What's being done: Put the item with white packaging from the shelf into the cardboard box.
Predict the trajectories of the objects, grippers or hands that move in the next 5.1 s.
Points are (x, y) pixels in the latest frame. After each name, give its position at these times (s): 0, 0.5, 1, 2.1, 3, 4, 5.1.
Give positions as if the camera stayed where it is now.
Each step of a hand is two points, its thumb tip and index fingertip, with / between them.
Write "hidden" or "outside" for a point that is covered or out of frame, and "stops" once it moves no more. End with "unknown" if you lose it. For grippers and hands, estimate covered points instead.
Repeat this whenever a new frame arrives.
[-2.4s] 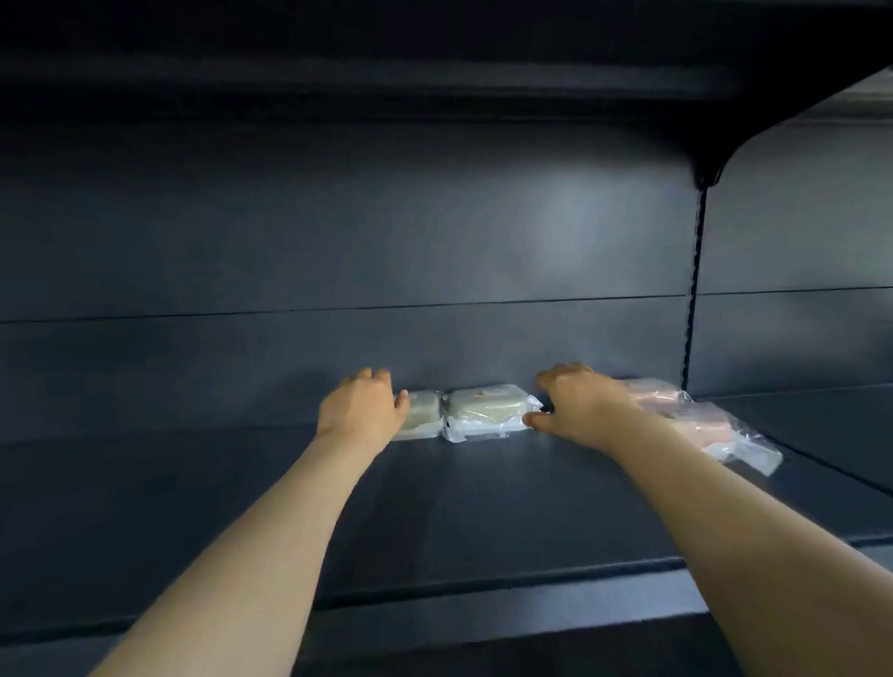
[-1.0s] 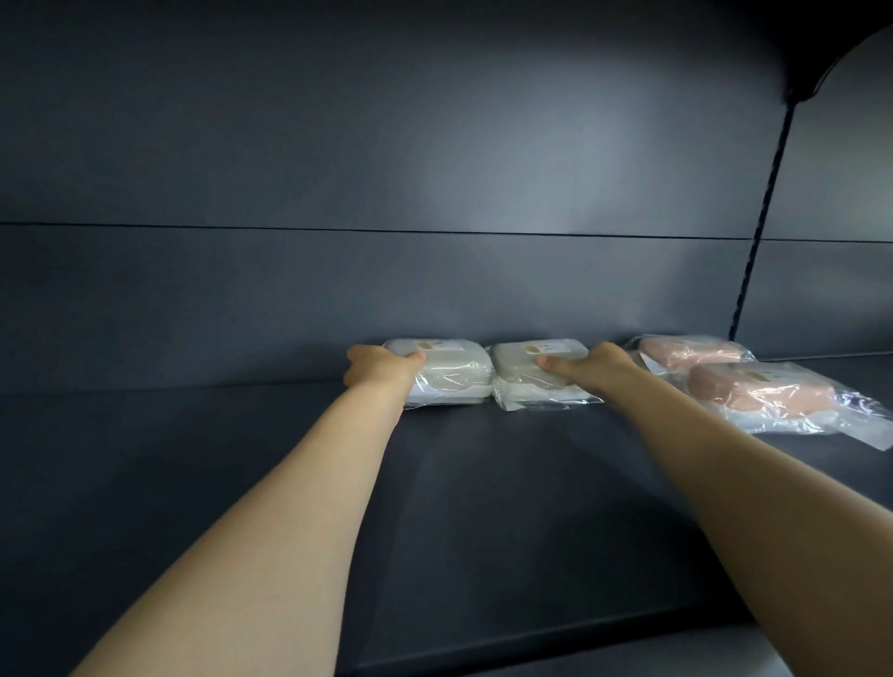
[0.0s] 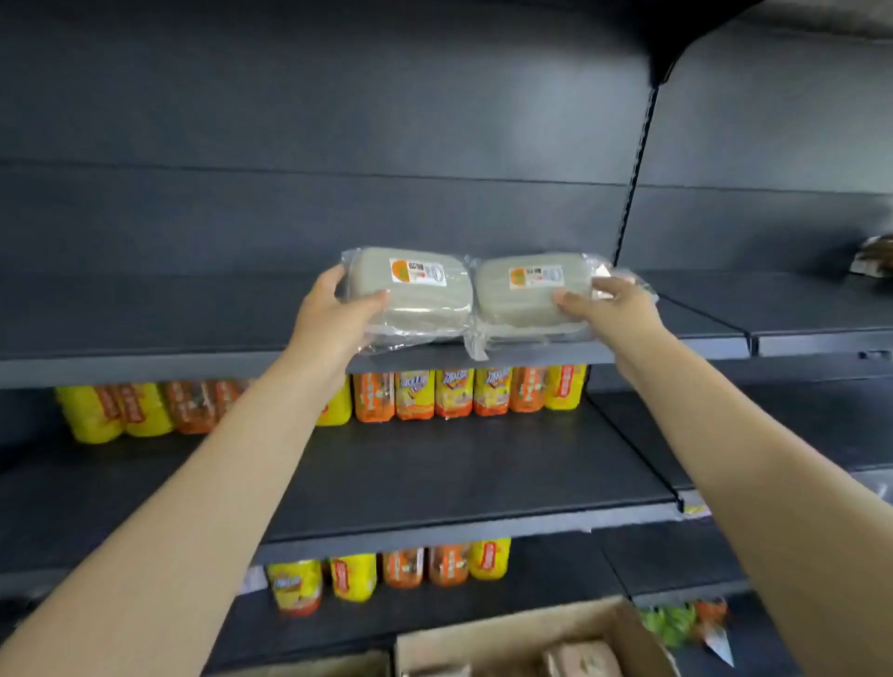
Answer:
grey-white wrapped soap box: (410, 292) (516, 603) outside outside outside outside hidden
grey-white wrapped soap box: (534, 293) (639, 582) outside outside outside outside hidden
left hand: (386, 294)/(350, 264) (492, 620)/(462, 573) outside outside outside outside (821, 564)/(744, 524)
right hand: (553, 288)/(585, 278) (662, 580)/(672, 549) outside outside outside outside outside/(874, 475)

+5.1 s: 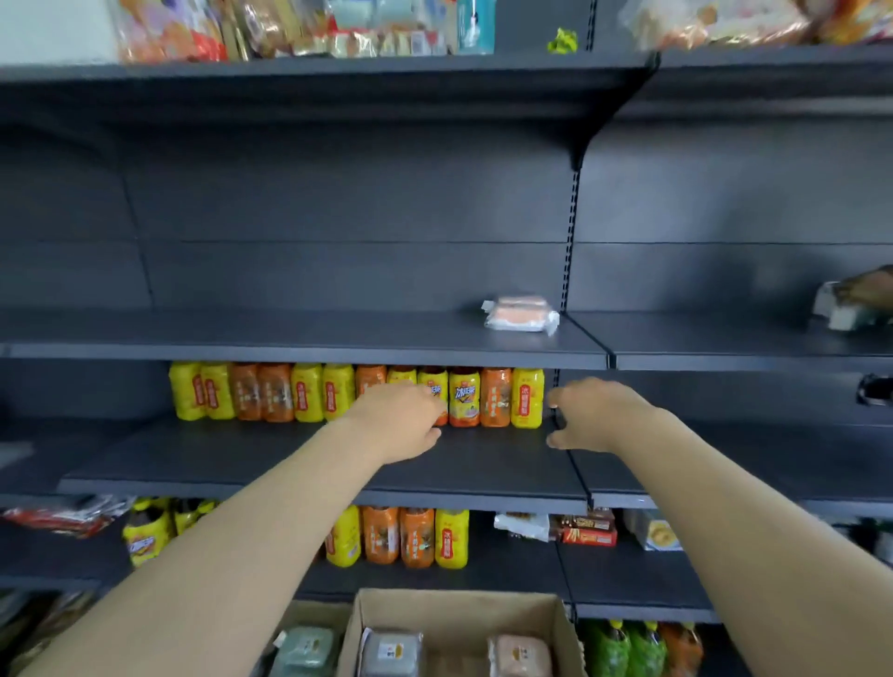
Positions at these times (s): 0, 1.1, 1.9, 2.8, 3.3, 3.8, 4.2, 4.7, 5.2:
pink wrapped soap box: (520, 302) (520, 302) (520, 302) (522, 299) (485, 290) (414, 283) (339, 408) (377, 569) (454, 627)
pink wrapped soap box: (520, 317) (520, 317) (520, 317) (517, 313) (511, 316) (484, 320) (433, 447) (473, 628) outside
left hand: (442, 418)/(431, 408) (437, 226)/(426, 218) (476, 286)/(466, 286) (515, 295)/(500, 305) (479, 287)/(454, 289) (409, 283)/(378, 287) (327, 405)/(306, 404) (365, 561)/(353, 573) (442, 622)/(425, 627)
right hand: (545, 435)/(552, 408) (499, 246)/(521, 220) (521, 295)/(539, 296) (521, 303)/(533, 312) (519, 304)/(533, 311) (490, 305)/(512, 307) (437, 426)/(477, 419) (477, 610)/(509, 611) outside

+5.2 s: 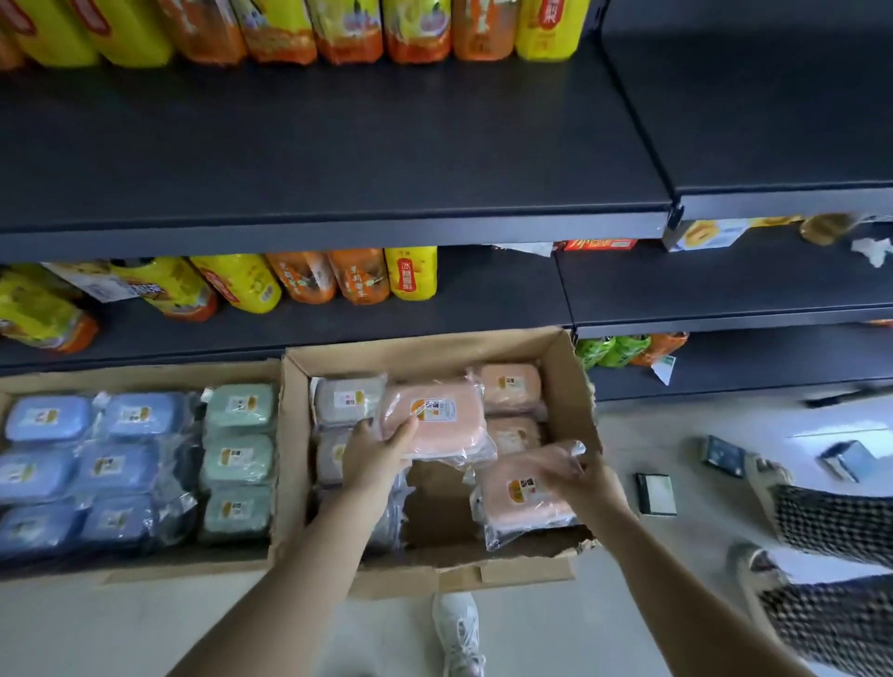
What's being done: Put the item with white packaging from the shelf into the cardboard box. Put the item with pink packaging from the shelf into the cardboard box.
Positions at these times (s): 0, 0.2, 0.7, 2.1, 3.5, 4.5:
pink wrapped soap box: (433, 419) (447, 423) (480, 435) (515, 437) stops
left hand: (415, 416)/(389, 421) (431, 426)/(413, 426) (473, 427)/(446, 437) (486, 459)/(468, 451) unknown
right hand: (534, 477)/(556, 478) (522, 482)/(544, 473) (529, 465)/(543, 460) (537, 448)/(550, 445) outside outside

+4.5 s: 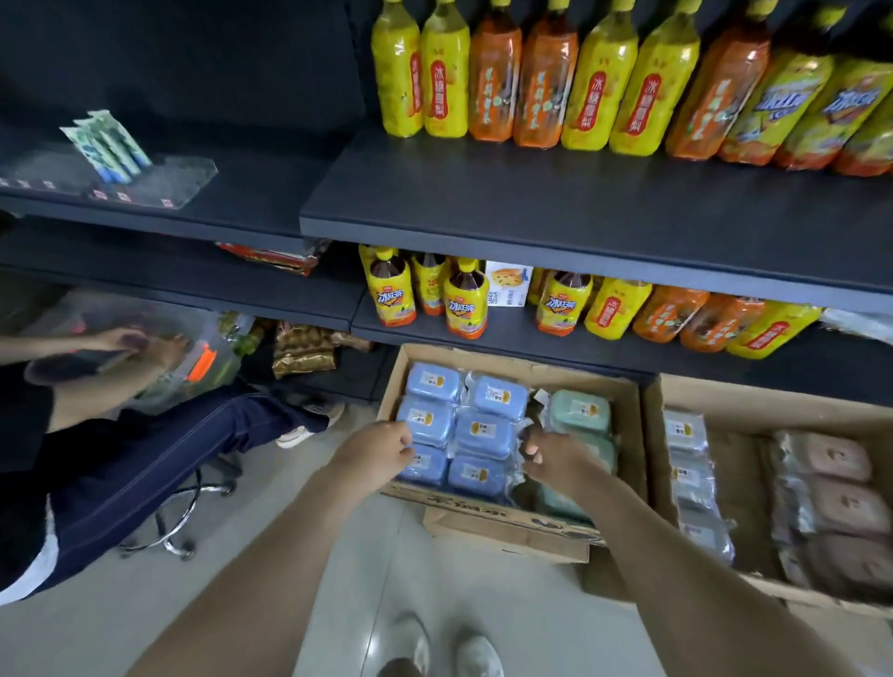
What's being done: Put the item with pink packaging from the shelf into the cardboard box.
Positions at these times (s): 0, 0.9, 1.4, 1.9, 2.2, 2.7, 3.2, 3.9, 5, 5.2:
blue wrapped soap box: (434, 382) (434, 382) (438, 384) (441, 378) (431, 371) (401, 316) (347, 132) outside outside outside
blue wrapped soap box: (498, 398) (498, 398) (499, 396) (502, 390) (506, 382) (509, 339) (549, 141) outside outside outside
left hand: (407, 444)/(404, 443) (426, 373)/(410, 374) (436, 381)/(410, 381) (449, 372)/(416, 373) (435, 367)/(422, 369) (394, 309)/(390, 309) (314, 107)/(309, 133) outside outside outside
right hand: (525, 460)/(528, 446) (505, 417)/(510, 417) (506, 401)/(523, 411) (505, 390)/(524, 400) (503, 378)/(533, 394) (515, 325)/(526, 352) (549, 81)/(586, 138) outside outside outside

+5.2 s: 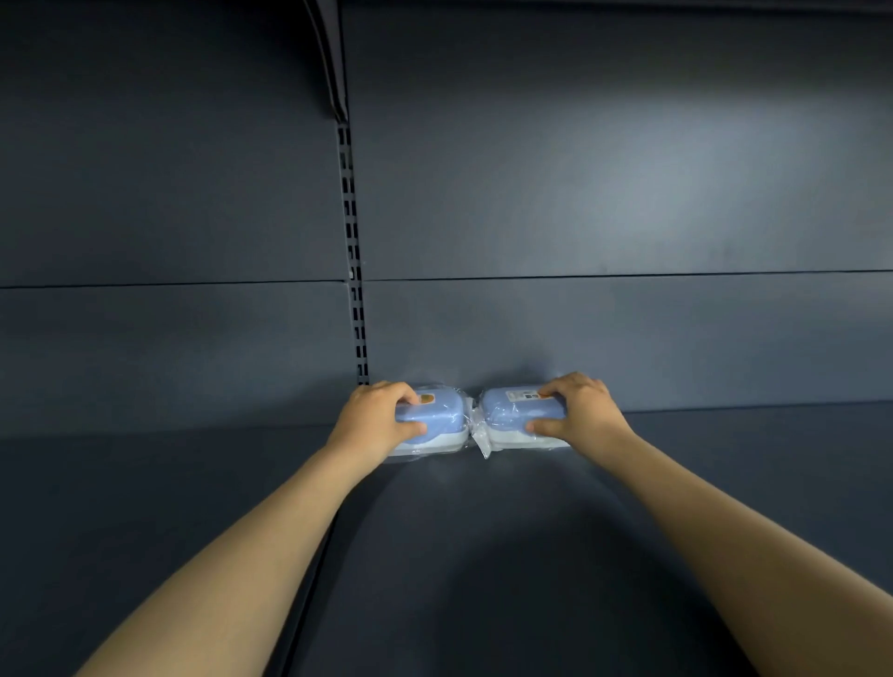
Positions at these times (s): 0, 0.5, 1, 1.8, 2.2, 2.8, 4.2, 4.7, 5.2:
blue wrapped soap box: (525, 416) (530, 417) (551, 426) stops
blue wrapped soap box: outside outside outside outside outside outside hidden outside (388, 371)
blue wrapped soap box: outside outside outside outside outside outside outside (873, 641) (556, 382)
left hand: (420, 419)/(415, 400) (430, 412)/(415, 381) outside/(642, 604) outside outside outside unknown
right hand: (526, 424)/(538, 390) (544, 421)/(551, 392) outside/(856, 521) outside outside outside outside outside (583, 350)/(606, 383)

